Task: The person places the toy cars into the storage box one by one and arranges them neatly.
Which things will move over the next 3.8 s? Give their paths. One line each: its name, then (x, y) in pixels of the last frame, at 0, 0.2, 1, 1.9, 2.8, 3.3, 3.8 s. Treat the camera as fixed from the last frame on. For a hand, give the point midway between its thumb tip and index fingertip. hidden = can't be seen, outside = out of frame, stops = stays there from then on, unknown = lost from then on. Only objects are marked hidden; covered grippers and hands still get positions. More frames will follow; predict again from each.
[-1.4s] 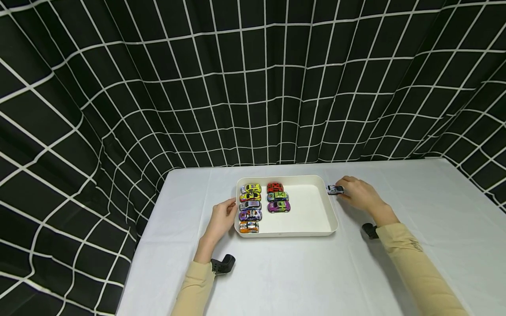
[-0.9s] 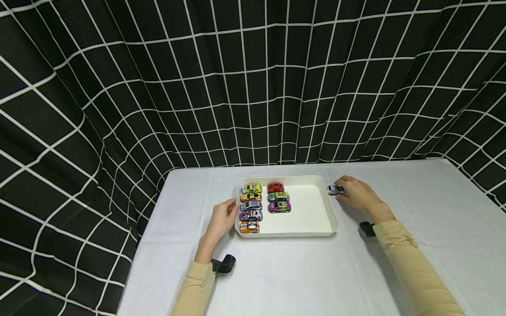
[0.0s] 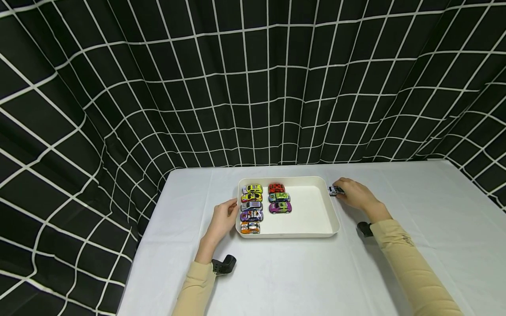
white and black toy car: (338, 190) (338, 190) (337, 189) (339, 187) (330, 191) (321, 195) (312, 199)
right hand: (341, 191) (341, 191) (346, 190) (350, 189) (340, 194) (331, 198) (324, 202)

